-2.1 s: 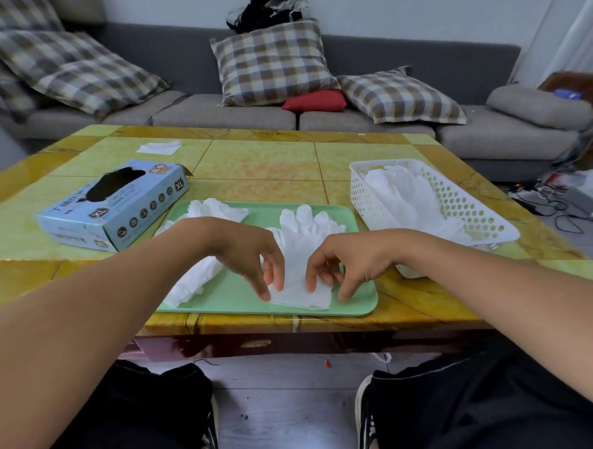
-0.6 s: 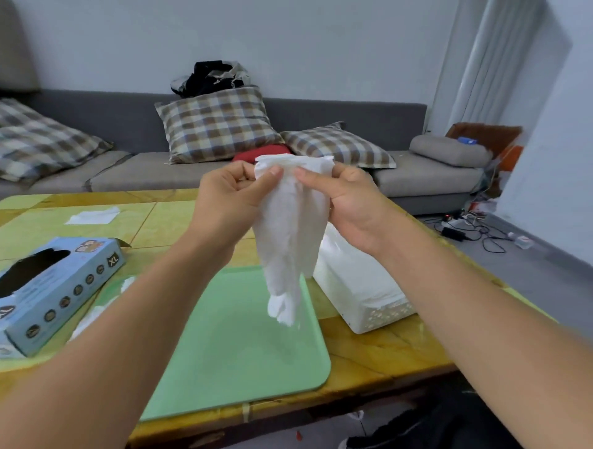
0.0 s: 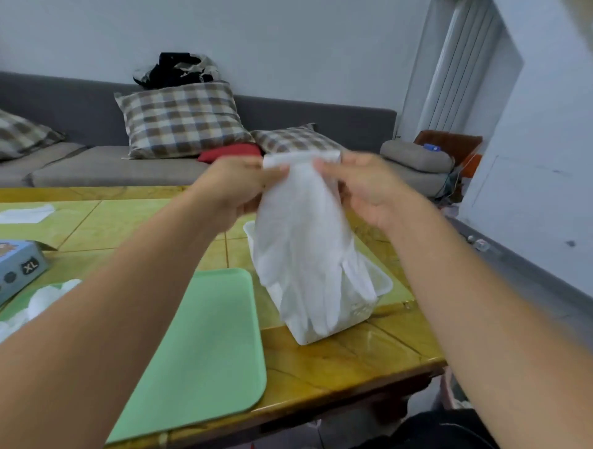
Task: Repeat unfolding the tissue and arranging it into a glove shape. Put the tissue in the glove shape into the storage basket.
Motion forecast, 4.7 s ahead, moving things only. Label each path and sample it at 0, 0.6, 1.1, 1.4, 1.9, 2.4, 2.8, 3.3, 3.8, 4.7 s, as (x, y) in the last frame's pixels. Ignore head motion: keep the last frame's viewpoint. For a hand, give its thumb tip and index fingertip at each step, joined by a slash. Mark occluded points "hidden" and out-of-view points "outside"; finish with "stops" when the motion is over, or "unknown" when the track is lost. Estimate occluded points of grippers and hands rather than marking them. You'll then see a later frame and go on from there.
white disposable gloves: (306, 241) (296, 236) (305, 256) (296, 268) (293, 254) stops
white disposable glove: hidden hidden hidden hidden hidden (11, 369) outside (54, 327) (150, 303) (163, 320)
left hand: (289, 170)/(291, 176) (296, 263)/(296, 259) (295, 256)/(293, 260) (297, 274)/(281, 258) (276, 255)/(273, 249) (30, 318)/(41, 305) outside outside/(16, 338) (159, 238)/(175, 271) (167, 254)/(170, 265)
right hand: (312, 167)/(310, 169) (320, 260)/(320, 258) (322, 264)/(326, 268) (298, 308)/(276, 239) (298, 281)/(286, 232) (60, 331)/(60, 302) (44, 372)/(44, 369) (94, 305)/(85, 315) (194, 223)/(147, 268) (187, 247)/(176, 254)

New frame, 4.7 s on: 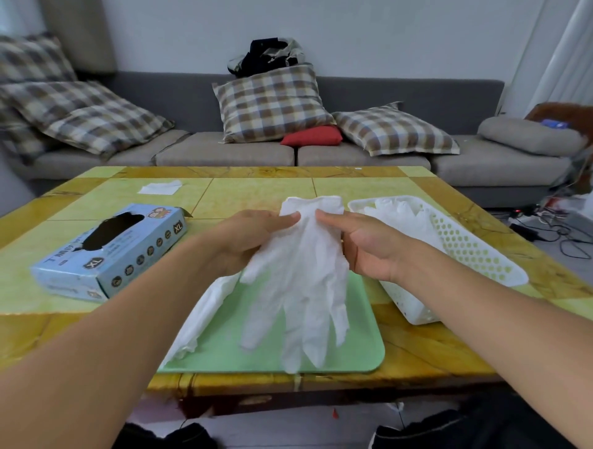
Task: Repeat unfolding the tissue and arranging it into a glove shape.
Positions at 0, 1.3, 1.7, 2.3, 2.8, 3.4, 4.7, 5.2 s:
white disposable glove: (301, 278) (297, 305) (297, 305) (297, 305) (297, 305) (297, 305) (297, 305) (307, 303)
white disposable glove: (204, 315) (204, 315) (159, 318) (203, 255) (258, 235) (306, 275) (307, 291) (305, 289)
left hand: (300, 221)/(300, 232) (273, 286)/(280, 281) (169, 275)/(179, 273) (194, 271)/(195, 233) (254, 180)/(249, 190) (293, 224)/(292, 229) (288, 335)/(294, 329) (301, 357)/(298, 329)
right hand: (315, 217)/(301, 223) (310, 294)/(311, 271) (155, 324)/(177, 313) (233, 240)/(212, 242) (272, 186)/(255, 205) (312, 219)/(307, 228) (334, 326)/(334, 318) (332, 344)/(326, 329)

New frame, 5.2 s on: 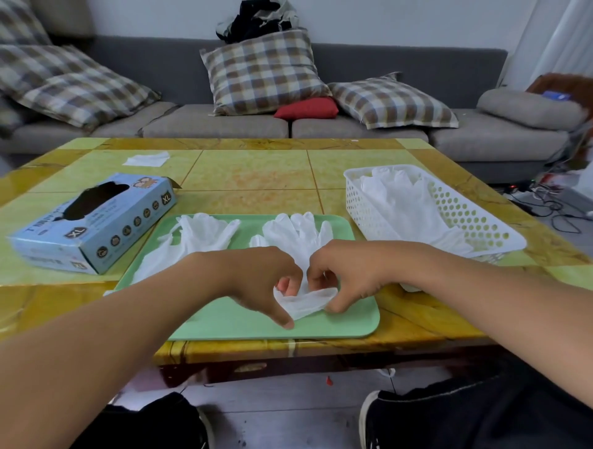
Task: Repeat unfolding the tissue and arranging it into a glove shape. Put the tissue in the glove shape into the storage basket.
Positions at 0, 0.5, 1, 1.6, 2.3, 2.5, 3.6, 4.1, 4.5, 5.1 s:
white disposable glove: (301, 268) (294, 203) (287, 178) (384, 163) (460, 67) (432, 170) (419, 173) (431, 202) hidden hidden
white disposable glove: (299, 255) (294, 204) (287, 177) (386, 161) (469, 63) (430, 171) (416, 174) (426, 203) (416, 204) (414, 209)
left hand: (295, 323)/(292, 297) (302, 164)/(304, 162) (284, 123)/(286, 117) (360, 85)/(365, 103) (458, 17)/(456, 21) (404, 163)/(402, 172) (404, 198)/(404, 198) (407, 227)/(409, 228) (413, 216)/(404, 238) (395, 207)/(376, 205)
right hand: (327, 311)/(320, 296) (319, 157)/(299, 155) (300, 132)/(294, 134) (390, 92)/(373, 101) (496, 21)/(480, 44) (444, 146)/(438, 148) (435, 185)/(428, 179) (451, 223)/(425, 220) (419, 240)/(420, 218) (414, 224)/(404, 171)

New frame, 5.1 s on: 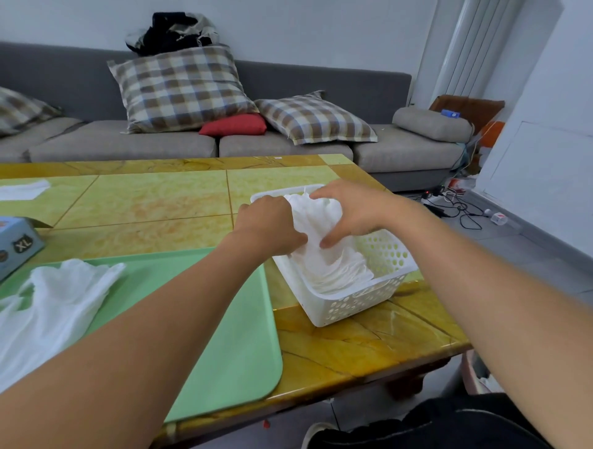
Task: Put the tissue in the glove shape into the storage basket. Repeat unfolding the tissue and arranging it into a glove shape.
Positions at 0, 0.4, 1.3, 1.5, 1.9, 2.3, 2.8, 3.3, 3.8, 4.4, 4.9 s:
white disposable glove: (317, 236) (302, 244) (291, 232) stops
white disposable glove: (54, 310) (54, 310) (10, 350) (41, 340) (12, 354) (97, 258) (136, 291) (168, 271) (168, 317) (148, 357) (148, 357)
left hand: (303, 232)/(283, 233) (287, 234)/(281, 232) (19, 353)/(25, 315) (32, 350)/(33, 312) outside/(33, 300) (39, 363)/(12, 294) (22, 327)/outside (153, 230)/(143, 226) (140, 361)/(170, 347) (49, 298)/(54, 296) outside
right hand: (321, 251)/(311, 194) (311, 281)/(285, 230) (25, 373)/(39, 352) (81, 338)/(72, 335) (20, 375)/(27, 335) (112, 245)/(101, 250) (122, 267)/(118, 253) (185, 205)/(177, 211) (202, 353)/(190, 350) (85, 322)/(93, 302) (5, 305)/(3, 315)

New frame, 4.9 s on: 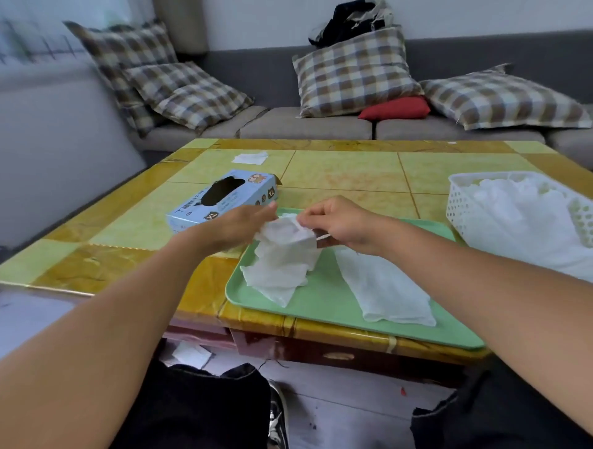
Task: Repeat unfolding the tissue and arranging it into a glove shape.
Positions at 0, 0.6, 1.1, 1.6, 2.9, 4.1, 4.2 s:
white disposable glove: (382, 282) (382, 282) (382, 282) (382, 282) (406, 245) (463, 184) (474, 181)
white disposable glove: (287, 241) (348, 196) (399, 179) (394, 242) (409, 242) (468, 183) (480, 180)
left hand: (281, 206)/(282, 223) (346, 174)/(336, 172) (385, 151)/(387, 156) (374, 271)/(371, 269) (391, 271)/(390, 254) (456, 108)/(454, 121) (471, 106)/(476, 114)
right hand: (295, 224)/(293, 231) (355, 159)/(338, 170) (404, 155)/(399, 152) (403, 266)/(401, 265) (417, 238)/(416, 238) (487, 136)/(456, 147) (501, 132)/(454, 160)

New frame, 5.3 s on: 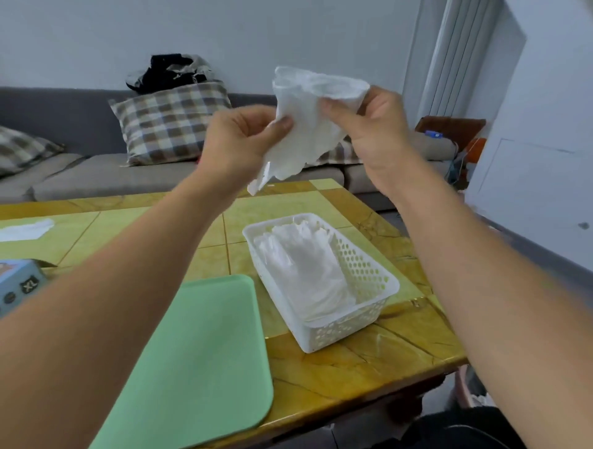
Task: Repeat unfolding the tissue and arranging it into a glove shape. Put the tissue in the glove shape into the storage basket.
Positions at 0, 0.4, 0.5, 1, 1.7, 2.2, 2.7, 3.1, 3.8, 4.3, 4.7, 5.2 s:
white disposable glove: (306, 125) (299, 244) (301, 248) hidden hidden hidden hidden hidden hidden hidden hidden hidden
white disposable glove: (306, 125) (299, 244) (302, 248) (295, 263) (297, 270) (280, 255) stops
white disposable glove: (38, 349) (38, 349) (38, 349) (38, 349) (38, 349) (38, 349) (80, 333) (97, 325) (147, 290) (161, 290) (187, 310) (170, 310)
white disposable glove: hidden hidden hidden hidden hidden outside (9, 376) outside outside stops
left hand: (287, 119)/(295, 121) (288, 270)/(294, 265) (289, 277)/(299, 273) (289, 270)/(285, 256) (241, 242)/(250, 234) (4, 353)/(14, 342) (16, 348)/(16, 338) (47, 332)/(67, 325) (31, 278)/(26, 302) (123, 259)/(140, 256) (134, 258)/(137, 271) (146, 340)/(141, 326)
right hand: (322, 107)/(324, 94) (327, 273)/(321, 269) (332, 277)/(323, 275) (290, 302)/(272, 249) (286, 280)/(283, 231) (14, 423)/(25, 353) (76, 343)/(78, 349) (74, 321)/(62, 338) (113, 229)/(98, 264) (152, 249)/(136, 263) (176, 246)/(170, 264) (178, 316)/(178, 322)

